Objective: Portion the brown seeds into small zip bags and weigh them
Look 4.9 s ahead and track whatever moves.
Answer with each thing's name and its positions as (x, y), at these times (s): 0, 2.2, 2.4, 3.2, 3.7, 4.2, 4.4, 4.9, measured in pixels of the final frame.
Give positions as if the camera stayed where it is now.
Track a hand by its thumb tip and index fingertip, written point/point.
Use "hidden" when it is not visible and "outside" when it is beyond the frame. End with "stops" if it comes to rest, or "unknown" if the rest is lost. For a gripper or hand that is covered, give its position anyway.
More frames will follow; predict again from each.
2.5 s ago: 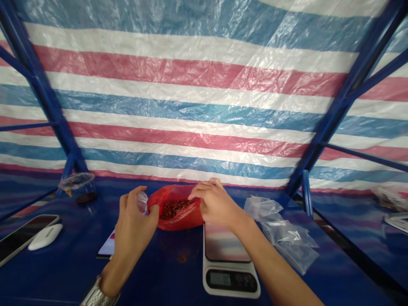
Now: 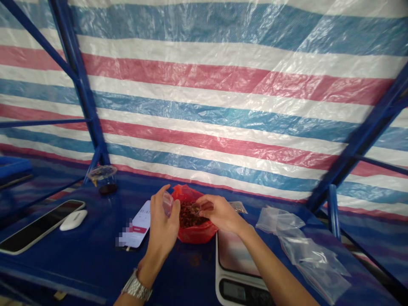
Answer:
small clear scoop cup: (205, 207) (193, 221) (194, 214) (192, 213) (193, 210) (194, 208) (199, 207) (203, 214)
small clear zip bag: hidden (170, 216) (171, 215) (187, 218) (173, 214) (166, 210) (168, 209) (194, 219)
right hand: (199, 214)/(194, 206) (198, 226)/(184, 219) (196, 220)/(187, 213) (202, 218)/(180, 213) (202, 211)/(193, 206) (195, 215)/(185, 211) (199, 214)/(190, 208) (204, 218)/(194, 211)

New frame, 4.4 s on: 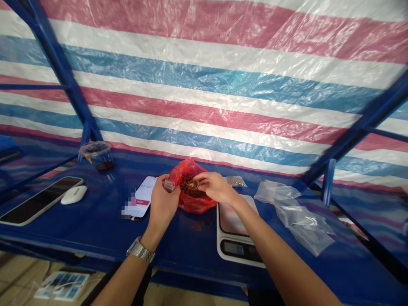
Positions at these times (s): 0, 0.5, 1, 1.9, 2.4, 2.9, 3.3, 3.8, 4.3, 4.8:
small clear scoop cup: (200, 183) (204, 188) (203, 179) (195, 192) (199, 192) (201, 183) (205, 177) (208, 169) (205, 178) (201, 187)
small clear zip bag: (169, 185) (196, 194) (184, 191) (179, 197) (176, 195) (174, 190) (194, 183) (188, 178) (200, 185) (254, 195)
left hand: (179, 187)/(171, 176) (198, 194)/(200, 184) (189, 190)/(188, 182) (187, 199)/(181, 194) (191, 193)/(182, 192) (186, 187)/(179, 183) (203, 180)/(197, 174) (200, 176)/(190, 168) unknown
right hand: (200, 189)/(191, 184) (206, 192)/(196, 185) (208, 184)/(193, 179) (202, 196)/(189, 193) (201, 195)/(192, 193) (204, 185)/(196, 181) (211, 178)/(200, 171) (209, 175)/(202, 167) (207, 193)/(201, 189) (272, 195)/(268, 187)

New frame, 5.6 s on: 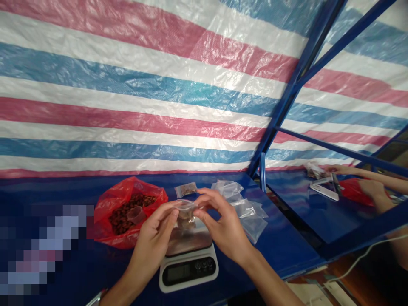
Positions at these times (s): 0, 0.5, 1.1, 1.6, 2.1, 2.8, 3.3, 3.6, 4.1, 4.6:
small clear zip bag: (186, 214) (189, 218) (193, 226) (193, 226) (193, 226) (184, 208) (128, 207) (125, 214) (166, 206) (188, 221)
left hand: (181, 212)/(185, 205) (184, 217)/(187, 212) (162, 230)/(166, 220) (148, 226)/(159, 219) (155, 234)/(166, 223) (154, 285)/(173, 280) (152, 286)/(167, 289) (154, 282)/(165, 288) (144, 247)/(157, 236) (150, 240)/(162, 231)
right hand: (197, 209)/(196, 193) (194, 211)/(195, 196) (197, 197)/(193, 189) (213, 190)/(211, 188) (202, 198)/(199, 195) (178, 213)/(178, 198) (138, 206)/(121, 202) (134, 212)/(116, 204) (166, 204)/(172, 188) (204, 202)/(201, 194)

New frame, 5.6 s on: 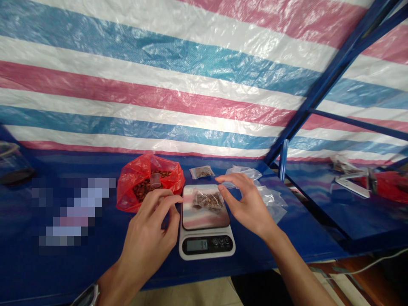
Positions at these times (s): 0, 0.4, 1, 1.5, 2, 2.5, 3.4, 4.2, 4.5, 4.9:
small clear scoop cup: (156, 180) (156, 180) (156, 180) (155, 182) (154, 186) (156, 183) (152, 188) (155, 185) (156, 184) (158, 183)
small clear zip bag: (207, 201) (207, 199) (145, 213) (124, 211) (118, 203) (139, 200) (125, 194) (205, 201) stops
left hand: (172, 205)/(183, 201) (184, 220)/(197, 217) (155, 209)/(157, 201) (128, 205)/(129, 203) (131, 194)/(133, 193) (140, 200)/(143, 194) (133, 189)/(126, 183) (172, 200)/(166, 182) (171, 203)/(173, 189) (169, 205)/(175, 193)
right hand: (220, 185)/(215, 182) (206, 201)/(201, 183) (161, 214)/(157, 194) (156, 182)/(152, 177) (161, 189)/(147, 188) (160, 186)/(144, 181) (150, 183)/(135, 172) (212, 197)/(209, 180) (231, 178)/(226, 172) (230, 178)/(229, 165)

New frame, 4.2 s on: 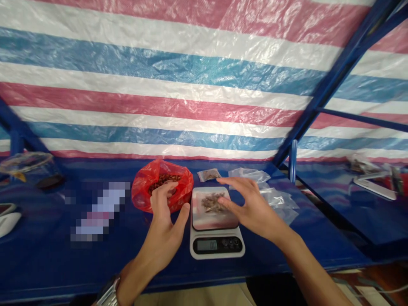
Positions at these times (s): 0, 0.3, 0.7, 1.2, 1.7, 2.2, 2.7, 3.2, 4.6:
small clear zip bag: (212, 203) (212, 203) (212, 203) (212, 203) (206, 195) (204, 205) (211, 204) (205, 201) (201, 197)
left hand: (183, 202)/(177, 185) (182, 204)/(183, 191) (180, 206)/(185, 194) (177, 205)/(183, 196) (200, 201)/(198, 199) (198, 192)/(199, 194) (204, 193)/(203, 196) (198, 189)/(195, 193) (195, 190)/(189, 192)
right hand: (220, 199)/(217, 183) (238, 180)/(233, 174) (237, 180)/(236, 168) (215, 204)/(212, 182) (210, 198)/(207, 179) (217, 190)/(213, 190) (222, 192)/(218, 197) (215, 186)/(212, 192) (208, 183)/(203, 187)

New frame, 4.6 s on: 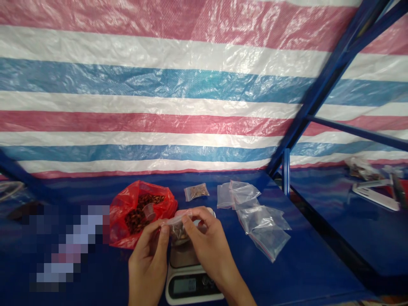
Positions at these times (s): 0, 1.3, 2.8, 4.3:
small clear zip bag: (179, 229) (196, 195) (189, 199) (189, 199)
small clear zip bag: hidden hidden (185, 219) (122, 217)
left hand: (169, 226)/(166, 222) (161, 229)/(158, 221) (188, 226)/(184, 203) (125, 224)/(123, 220)
right hand: (184, 215)/(180, 218) (197, 191)/(198, 183) (193, 208)/(195, 202) (140, 220)/(148, 215)

